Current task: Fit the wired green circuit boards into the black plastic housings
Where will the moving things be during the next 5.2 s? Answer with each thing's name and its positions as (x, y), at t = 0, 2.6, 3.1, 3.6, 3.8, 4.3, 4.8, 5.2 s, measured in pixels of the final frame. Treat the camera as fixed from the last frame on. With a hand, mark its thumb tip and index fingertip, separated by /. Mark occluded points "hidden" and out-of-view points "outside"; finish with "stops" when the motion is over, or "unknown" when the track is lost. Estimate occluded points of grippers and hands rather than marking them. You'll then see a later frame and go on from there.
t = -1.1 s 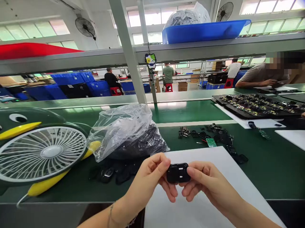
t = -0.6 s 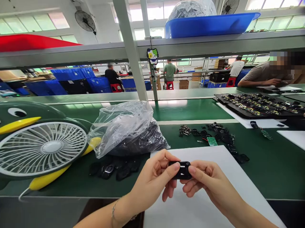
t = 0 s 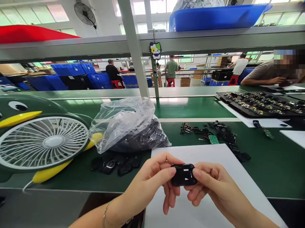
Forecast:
black plastic housing: (184, 175) hidden hidden hidden hidden (184, 153) stops
black plastic housing: hidden hidden hidden (100, 138) (179, 152) (182, 162) (181, 160) (180, 158)

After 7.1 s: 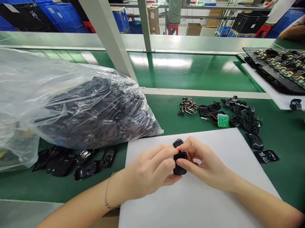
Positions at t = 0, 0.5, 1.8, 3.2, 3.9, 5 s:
black plastic housing: (178, 143) (178, 143) (182, 148) (181, 154) (180, 154) (182, 144)
black plastic housing: (180, 163) (182, 163) (165, 145) (160, 149) stops
left hand: (179, 172)/(172, 176) (179, 174)/(169, 169) (162, 151)/(160, 143) (179, 161)/(176, 151) (176, 160)/(173, 147) (146, 150)/(164, 141)
right hand: (178, 159)/(178, 154) (183, 159)/(180, 152) (186, 158)/(178, 139) (190, 161)/(176, 169) (187, 160)/(192, 156) (188, 150)/(184, 140)

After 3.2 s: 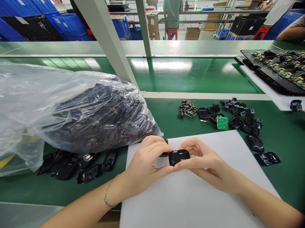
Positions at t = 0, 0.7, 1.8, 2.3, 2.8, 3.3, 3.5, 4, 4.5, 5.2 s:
black plastic housing: (179, 157) (178, 157) (181, 147) (182, 156) (185, 161) (179, 145) (175, 140) (178, 145) (187, 157) (182, 153)
small metal pin: hidden hidden hidden hidden hidden hidden (197, 114) (195, 121) (190, 154) hidden
left hand: (178, 165)/(175, 154) (175, 163)/(172, 150) (146, 154)/(163, 144) (172, 161)/(180, 147) (177, 166)/(189, 159) (181, 152)/(181, 137) (170, 146)/(175, 128) (173, 147)/(182, 129) (182, 148)/(192, 148) (179, 147)/(189, 142)
right hand: (189, 164)/(175, 172) (186, 163)/(190, 159) (187, 153)/(183, 143) (191, 151)/(184, 133) (211, 122)/(207, 122) (193, 116)/(194, 118) (197, 115)/(197, 118) (201, 125)/(190, 116) (190, 157)/(184, 149) (201, 124)/(193, 122)

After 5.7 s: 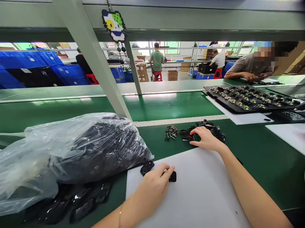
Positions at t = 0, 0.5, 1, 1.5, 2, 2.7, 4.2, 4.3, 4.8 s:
black plastic housing: (171, 176) (168, 173) (168, 172) (164, 164) (163, 163) (163, 162) (160, 166) (160, 165) (167, 166)
green circuit board with wires: (197, 137) (197, 138) (195, 135) (180, 158) (177, 164) (178, 159) (176, 164) (177, 163) (179, 164)
left hand: (164, 175)/(175, 168) (167, 180)/(170, 166) (164, 179)/(169, 172) (162, 173)/(166, 167) (161, 171)/(166, 160) (159, 166)/(160, 163) (158, 168)/(162, 164) (158, 167)/(162, 162) (165, 172)/(169, 170)
right hand: (191, 141)/(191, 137) (193, 141)/(193, 140) (191, 135)/(185, 135) (169, 165)/(164, 158) (166, 166)/(160, 159) (167, 169)/(162, 158) (165, 171)/(159, 164) (165, 170)/(159, 163) (171, 171)/(165, 168)

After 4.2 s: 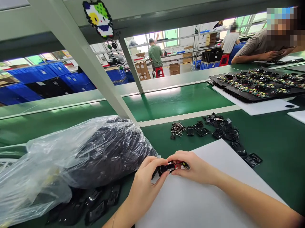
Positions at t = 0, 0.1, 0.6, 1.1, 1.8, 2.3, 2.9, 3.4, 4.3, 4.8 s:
black plastic housing: (166, 168) (167, 167) (174, 168) (174, 169) (173, 170) (174, 168) (170, 169) stops
green circuit board with wires: (184, 165) (185, 165) (188, 164) (188, 162) (187, 164) (187, 163) (188, 161) (185, 167) (188, 161) (186, 163)
left hand: (164, 170)/(169, 166) (165, 170)/(168, 164) (172, 175)/(176, 172) (170, 174)/(175, 176) (170, 171)/(175, 171) (175, 178)/(177, 174) (171, 170)/(172, 165) (169, 167)/(171, 175) (168, 172)/(173, 167) (168, 168)/(171, 168)
right hand: (172, 173)/(166, 166) (172, 173)/(166, 165) (179, 172)/(172, 170) (181, 173)/(176, 166) (181, 173)/(175, 170) (180, 174)/(173, 165) (181, 166)/(179, 165) (182, 174)/(168, 159) (184, 169)/(177, 162) (188, 163)/(175, 162)

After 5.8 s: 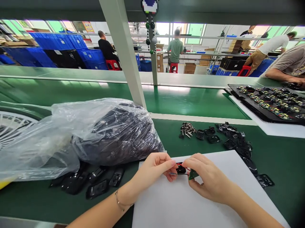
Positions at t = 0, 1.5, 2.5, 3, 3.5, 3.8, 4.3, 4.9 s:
green circuit board with wires: (193, 174) (201, 164) (197, 165) (196, 163) (195, 163) (195, 162) (196, 159) (196, 164)
left hand: (182, 160)/(175, 171) (178, 166)/(179, 164) (175, 168)/(181, 165) (175, 168)/(181, 164) (177, 169)/(183, 170) stops
right hand: (196, 175)/(182, 171) (186, 164)/(185, 168) (188, 163)/(187, 168) (187, 162)/(187, 168) (187, 159)/(188, 168) (187, 157)/(187, 167) (186, 160)/(185, 163) (187, 158)/(187, 166)

